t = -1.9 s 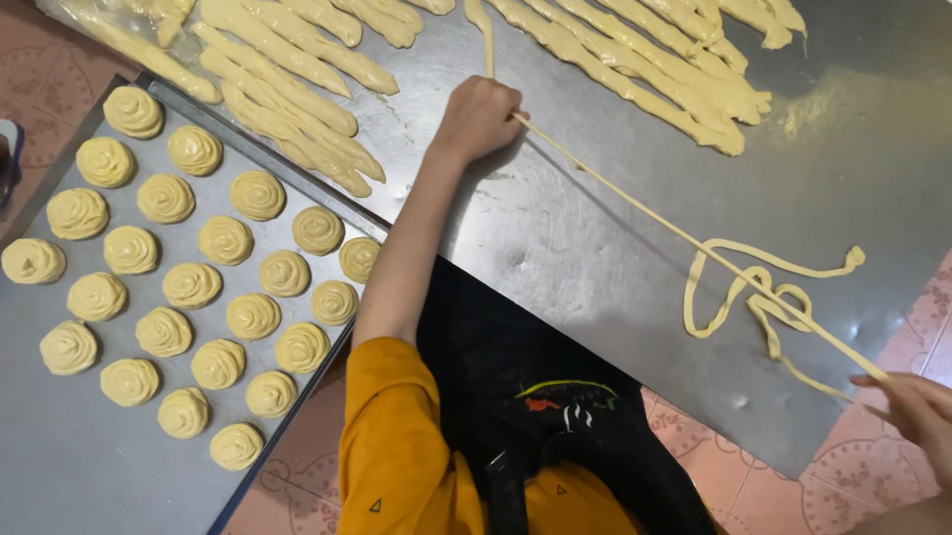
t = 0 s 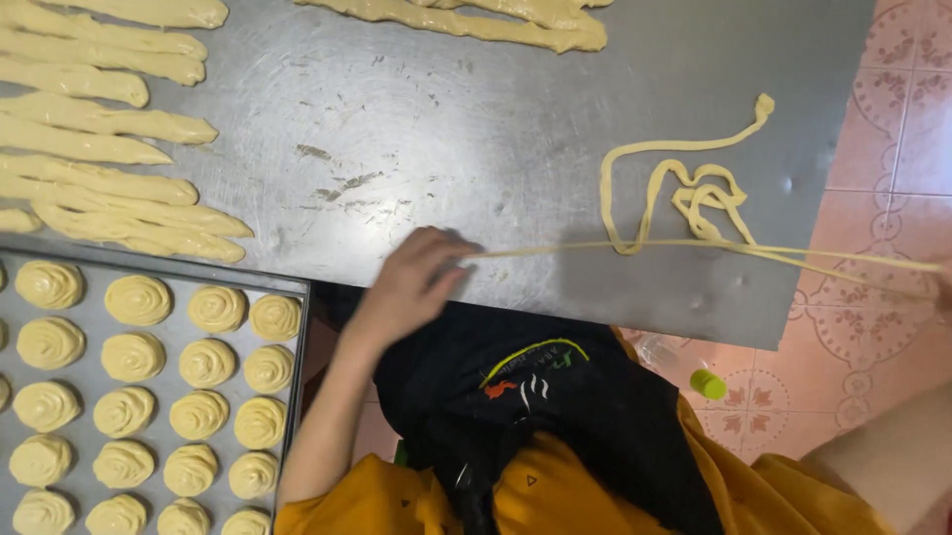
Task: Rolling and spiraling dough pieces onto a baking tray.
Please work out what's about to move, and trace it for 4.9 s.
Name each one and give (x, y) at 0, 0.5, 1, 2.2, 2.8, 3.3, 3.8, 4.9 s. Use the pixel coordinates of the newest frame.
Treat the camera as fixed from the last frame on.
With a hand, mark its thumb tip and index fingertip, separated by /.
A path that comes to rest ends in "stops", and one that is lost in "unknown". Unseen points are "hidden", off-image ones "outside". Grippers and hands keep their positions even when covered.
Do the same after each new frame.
dough strand for a spiral bun: (669, 242) (629, 381) (579, 307) (528, 237) (585, 229) (620, 231) (583, 280) (462, 243)
left hand: (462, 270)/(468, 242) (517, 344)/(513, 333) (515, 262)/(510, 258) (433, 250)/(431, 218) (451, 238)/(454, 214) (567, 245)/(571, 205) (440, 297)/(442, 291) (436, 249)/(427, 216)

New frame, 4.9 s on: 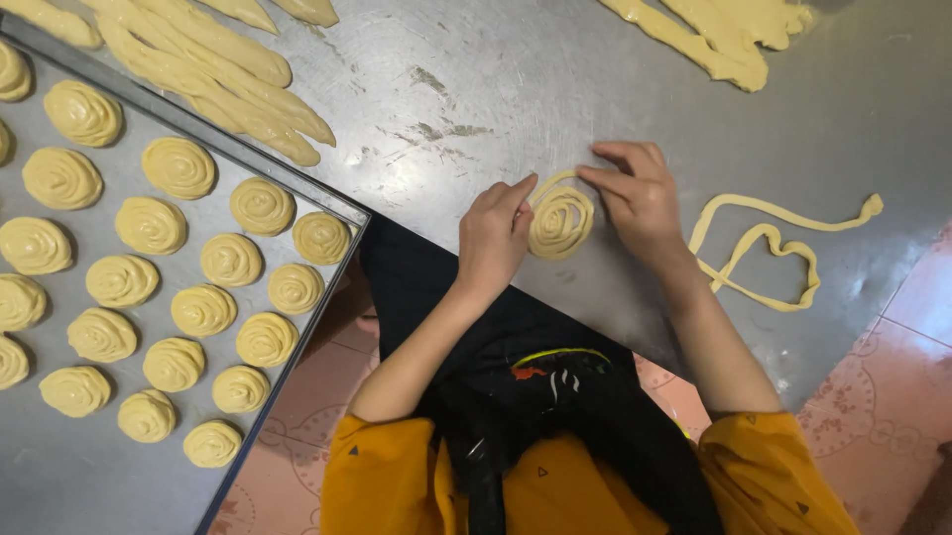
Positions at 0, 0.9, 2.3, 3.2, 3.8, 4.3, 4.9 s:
dough strand for a spiral bun: (561, 220) (682, 219) (737, 242) (671, 226) (669, 232) (666, 237) (672, 244)
left hand: (528, 216)/(534, 179) (754, 312)/(812, 237) (668, 231)/(715, 202) (667, 231)/(676, 191) (663, 235)/(666, 206) (668, 246)/(659, 208) (664, 255)/(675, 247)
right hand: (605, 184)/(590, 170) (825, 310)/(826, 306) (760, 273)/(766, 247) (694, 240)/(695, 214) (712, 244)/(707, 230) (679, 252)/(695, 236) (666, 263)/(678, 235)

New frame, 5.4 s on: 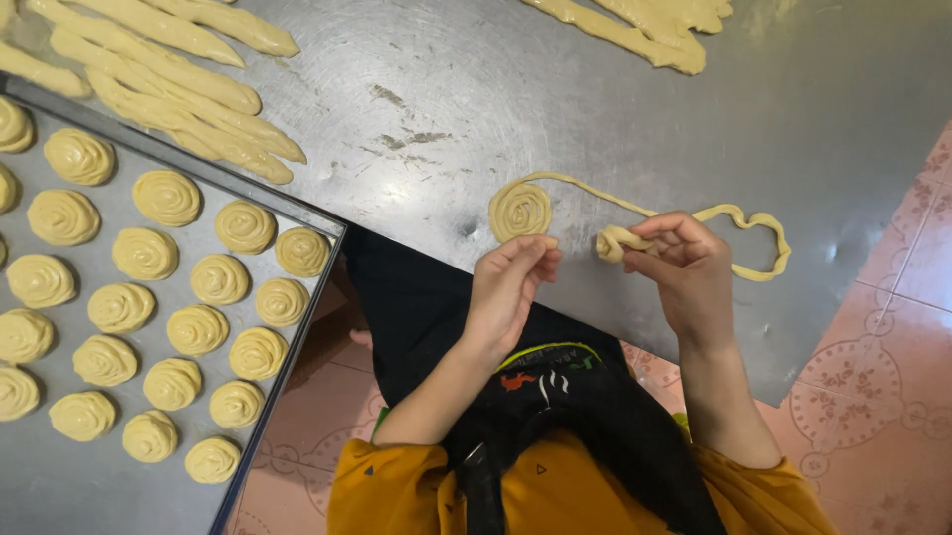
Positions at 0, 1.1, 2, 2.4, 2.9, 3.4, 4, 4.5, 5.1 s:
dough strand for a spiral bun: (613, 242) (594, 266) (583, 254) (580, 239) (522, 219) (519, 229) (488, 223) (491, 201) (545, 230)
left hand: (539, 246)/(554, 246) (586, 257)/(605, 228) (569, 247)/(592, 227) (546, 244)/(582, 203) (539, 251)/(605, 212) (513, 228)/(531, 180) (456, 240)/(497, 191) (482, 273)/(513, 201) (564, 249)/(552, 207)
right hand: (628, 254)/(636, 231) (641, 321)/(626, 294) (671, 211)/(669, 199) (652, 292)/(641, 250) (595, 248)/(588, 211) (656, 260)/(651, 249) (585, 260)/(561, 228) (519, 230)/(521, 221) (616, 208)/(617, 194)

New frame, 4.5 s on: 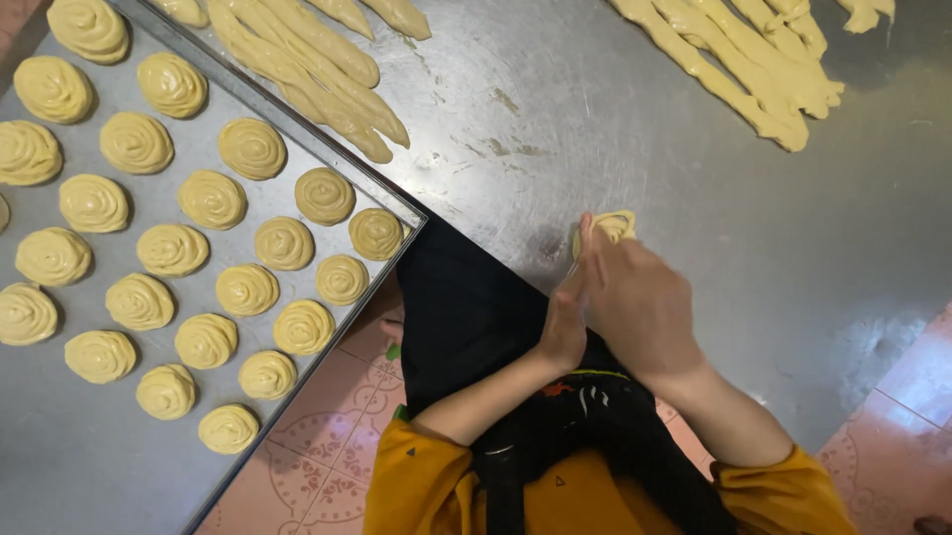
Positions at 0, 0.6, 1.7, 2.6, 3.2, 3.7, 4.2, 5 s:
dough strand for a spiral bun: (608, 227) (613, 261) (613, 248) (467, 326) outside outside outside outside
long yellow dough strip: (699, 65) (699, 65) (699, 65) (699, 65) (699, 65) (699, 65) (699, 65) (869, 54)
left hand: (556, 293)/(584, 224) (617, 280)/(607, 236) (589, 312)/(595, 255) (465, 297)/(476, 267) outside outside (249, 276)/(207, 227) (520, 310)/(530, 269)
right hand: (597, 256)/(599, 248) (668, 251)/(671, 237) (643, 262)/(634, 238) (590, 291)/(594, 283) (639, 246)/(648, 239) (671, 242)/(674, 242) (753, 188)/(793, 179) (882, 104)/(880, 103)

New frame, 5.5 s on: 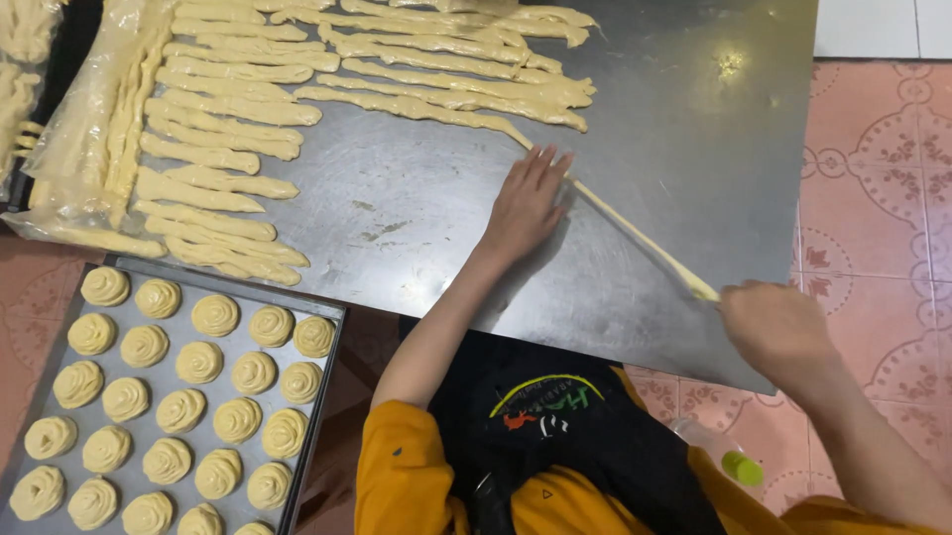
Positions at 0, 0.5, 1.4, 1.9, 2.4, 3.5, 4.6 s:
long yellow dough strip: (521, 138) (446, 208) (540, 211) (583, 214) (522, 280) (590, 253) (615, 266)
left hand: (557, 210)/(563, 161) (419, 311)/(426, 312) (593, 346)/(606, 331) (529, 258)/(551, 223) (549, 298)/(545, 294) (469, 262)/(471, 257) (447, 245)/(437, 229)

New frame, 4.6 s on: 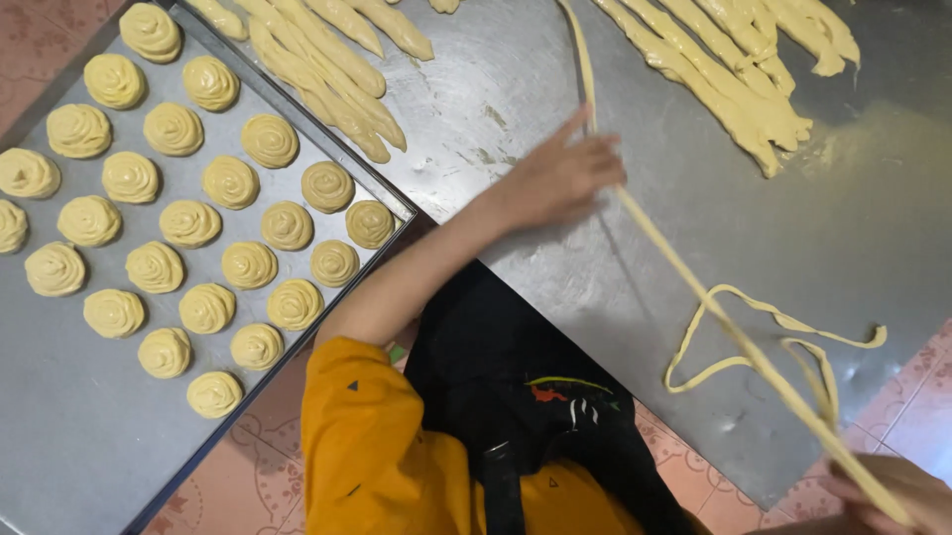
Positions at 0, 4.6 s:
long yellow dough strip: (692, 282) (710, 378)
left hand: (606, 203)/(618, 185) (586, 308)/(586, 295)
right hand: (823, 460)/(806, 440) (913, 459)/(901, 444)

